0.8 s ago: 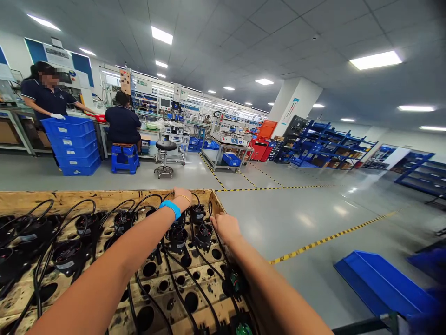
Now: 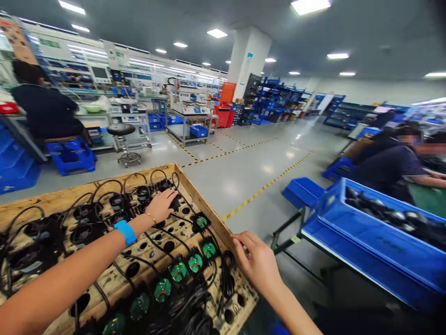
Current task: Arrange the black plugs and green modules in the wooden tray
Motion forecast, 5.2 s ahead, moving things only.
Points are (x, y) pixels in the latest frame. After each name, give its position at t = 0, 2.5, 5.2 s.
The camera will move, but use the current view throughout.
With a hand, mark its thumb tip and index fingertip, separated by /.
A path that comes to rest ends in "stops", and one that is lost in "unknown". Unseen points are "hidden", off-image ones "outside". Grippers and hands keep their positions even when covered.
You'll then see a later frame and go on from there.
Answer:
black plug with cable: (175, 202) (172, 204) (194, 203)
left hand: (172, 209)/(178, 192) (175, 198)/(172, 188) (195, 173)/(203, 181)
right hand: (237, 241)/(231, 241) (221, 274)/(225, 265) unknown

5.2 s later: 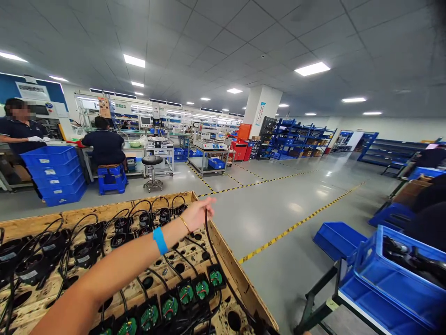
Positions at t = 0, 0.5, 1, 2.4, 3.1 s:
green circuit module in black housing: (216, 277) (221, 285) (228, 278) (212, 248) (212, 249)
black plug with cable: (207, 223) (186, 222) hidden (185, 223) (185, 223)
left hand: (209, 199)/(216, 206) (184, 202)/(181, 207) unknown

